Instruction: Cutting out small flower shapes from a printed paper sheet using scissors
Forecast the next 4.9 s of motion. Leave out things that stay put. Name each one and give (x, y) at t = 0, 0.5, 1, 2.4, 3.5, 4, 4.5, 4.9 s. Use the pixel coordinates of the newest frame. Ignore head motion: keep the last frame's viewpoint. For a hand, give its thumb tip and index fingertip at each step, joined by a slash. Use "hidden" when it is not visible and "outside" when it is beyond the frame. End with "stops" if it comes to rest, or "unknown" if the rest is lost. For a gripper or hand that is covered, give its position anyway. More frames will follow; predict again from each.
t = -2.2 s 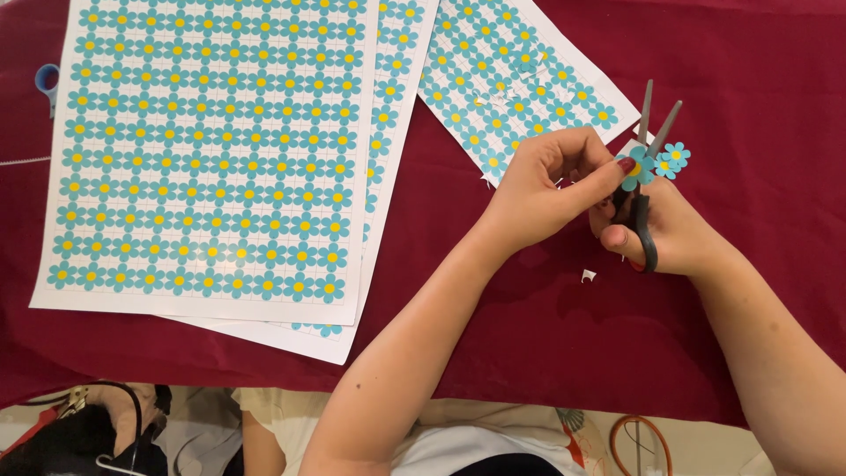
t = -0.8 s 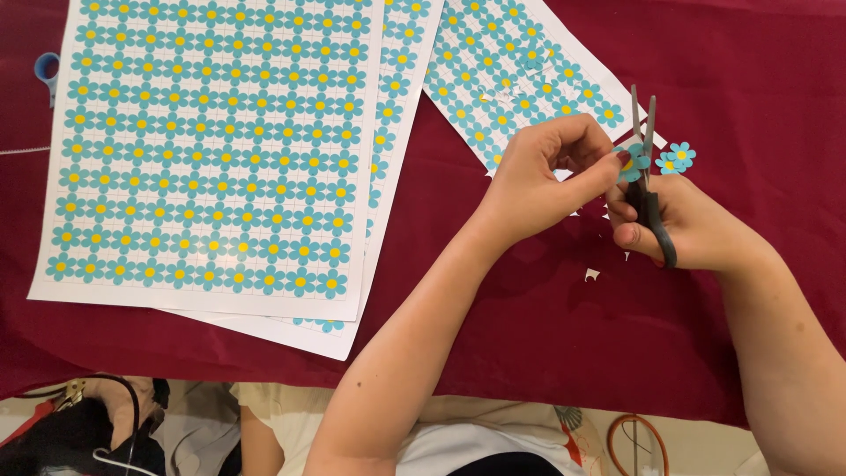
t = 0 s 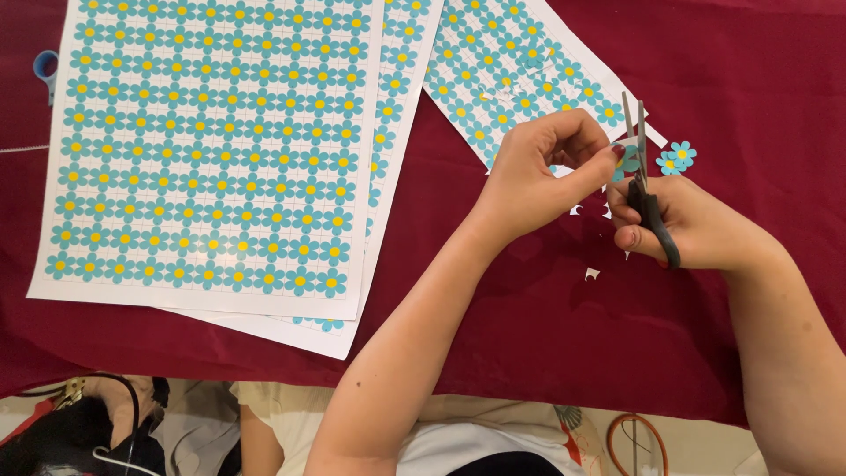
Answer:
blue paper flower cutout: (624, 159) (620, 157) (617, 154) (610, 150) (613, 142) (616, 137) stops
left hand: (614, 157)/(599, 171) (611, 155)/(596, 168) (608, 148)/(596, 164) (608, 154)/(572, 179) (613, 146)/(589, 176) (611, 139)/(581, 171) (619, 141)/(597, 176) (611, 150)/(595, 176)

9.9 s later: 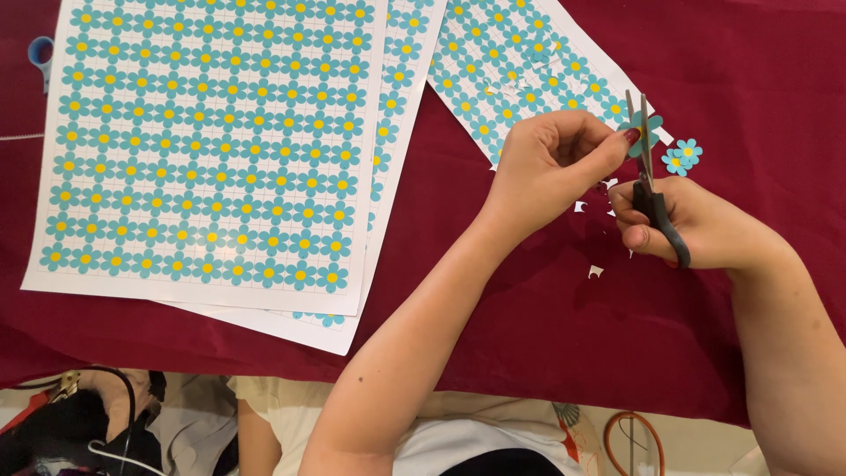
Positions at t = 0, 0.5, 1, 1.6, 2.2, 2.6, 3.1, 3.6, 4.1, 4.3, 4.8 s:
black-handled scissors: (646, 178) (699, 136) (751, 123) (709, 146) (639, 197) (640, 195) stops
blue paper flower cutout: (640, 134) (604, 91) (651, 156) (630, 128) (632, 136) (638, 146) stops
left hand: (626, 139)/(609, 168) (591, 106)/(592, 124) (643, 151)/(639, 156) (617, 140)/(625, 88) (622, 132)/(653, 111) (630, 143)/(658, 124) (630, 145)/(656, 120) (628, 146)/(641, 99) (628, 151)/(631, 94) stops
right hand: (617, 234)/(651, 232) (637, 191)/(628, 191) (659, 157)/(658, 172) (689, 200)/(651, 209) (649, 262)/(630, 247) (643, 261)/(630, 246) (641, 253)/(637, 243) (634, 254)/(641, 241) (635, 249)/(644, 238) (633, 251)/(645, 239) (626, 250)/(645, 239)

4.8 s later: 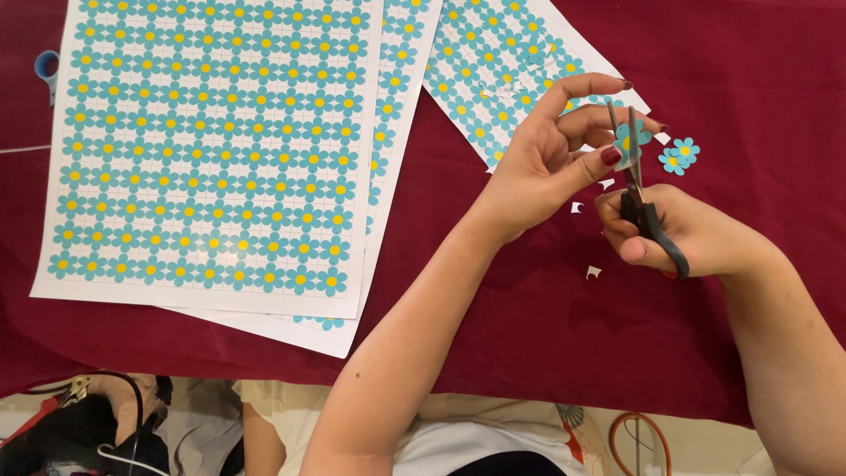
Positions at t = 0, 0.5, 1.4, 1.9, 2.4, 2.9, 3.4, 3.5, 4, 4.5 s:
black-handled scissors: (634, 189) (635, 189) (668, 154) (745, 121) (749, 117) (642, 172) stops
blue paper flower cutout: (629, 141) (630, 140) (595, 106) (638, 154) (628, 163) (623, 146) (622, 148) (620, 151) (626, 156) (626, 159)
left hand: (618, 151)/(621, 95) (619, 152)/(622, 97) (585, 128)/(575, 59) (631, 171)/(637, 107) (623, 170)/(631, 138) (622, 154)/(623, 108) (620, 157)/(621, 136) (624, 157)/(610, 158) (621, 155)/(600, 173) (621, 158)/(599, 178)
right hand: (621, 250)/(641, 239) (620, 248)/(641, 237) (609, 217)/(605, 212) (643, 153)/(653, 166) (654, 141)/(668, 161) (611, 231)/(629, 223) (614, 232)/(625, 223) (608, 229)/(626, 223) (611, 231)/(628, 223) (608, 236)/(627, 224)

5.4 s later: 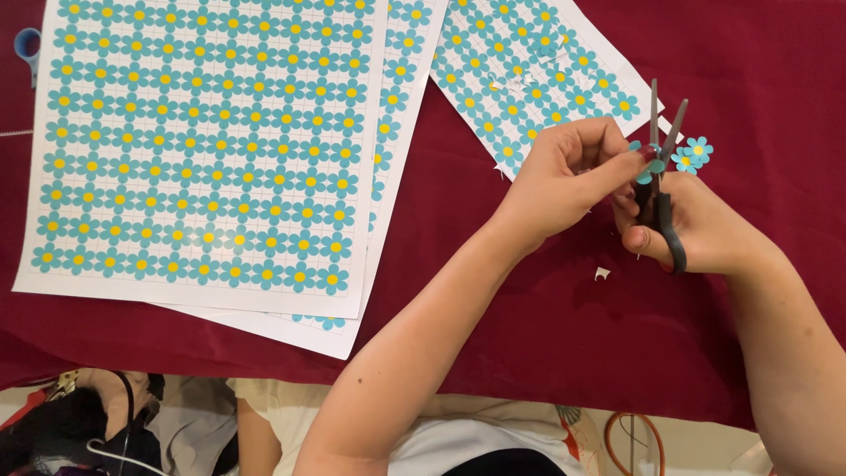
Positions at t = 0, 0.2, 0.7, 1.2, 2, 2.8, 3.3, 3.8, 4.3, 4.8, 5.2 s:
black-handled scissors: (657, 178) (656, 177) (655, 177) (661, 171) (740, 135) (748, 125) (688, 152) (708, 148) (793, 122) (752, 137) (654, 204)
blue paper flower cutout: (646, 161) (645, 160) (642, 159) (638, 158) (644, 135) (638, 157) (649, 123) (652, 138) (672, 158) (650, 148) (627, 123)
left hand: (642, 161)/(619, 180) (638, 163)/(619, 180) (638, 157)/(613, 174) (637, 158)/(616, 171) (628, 138)/(628, 149) (639, 138)/(620, 165) (631, 138)/(621, 157) (628, 149)/(618, 172) (649, 161)/(659, 126) (639, 156)/(664, 130) (612, 125)/(645, 103)
right hand: (622, 236)/(640, 228) (619, 230)/(640, 230) (622, 230)/(647, 240) (630, 228)/(651, 225) (656, 171)/(654, 171) (649, 155)/(653, 171) (661, 197)/(625, 203) (649, 200)/(647, 186) (685, 147)/(682, 165) (699, 185)/(654, 178) (664, 278)/(630, 264)

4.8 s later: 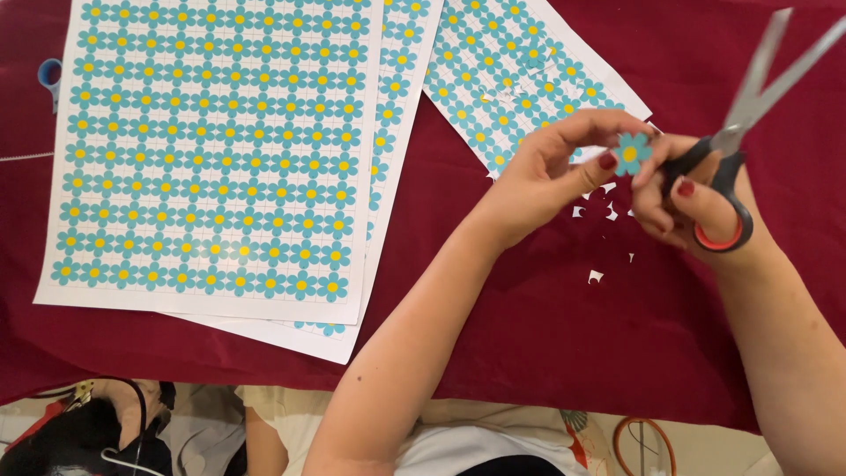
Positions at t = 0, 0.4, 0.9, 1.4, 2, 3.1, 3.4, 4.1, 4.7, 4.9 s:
black-handled scissors: (727, 140) (637, 206) (634, 210) (636, 208) (635, 207) (637, 208) (637, 207) (636, 208) (640, 206) (639, 198)
blue paper flower cutout: (629, 153) (605, 129) (626, 155) (630, 160) (632, 161) (628, 155) (629, 157) (633, 162) (622, 144) (594, 114)
left hand: (618, 161)/(641, 136) (590, 133)/(623, 111) (617, 156)/(648, 138) (622, 161)/(651, 144) (623, 161)/(652, 147) (618, 156)/(648, 143) (620, 158)/(650, 145) (622, 162)/(654, 150) (610, 152)/(643, 125) (584, 128)/(608, 96)
right hand: (678, 187)/(638, 181) (646, 277)/(619, 266) (632, 276)/(614, 262) (632, 273)/(618, 260) (630, 272)/(620, 262) (642, 274)/(636, 262) (643, 275)/(635, 262) (639, 274)/(637, 261) (641, 274)/(641, 260) (632, 266)/(641, 249)

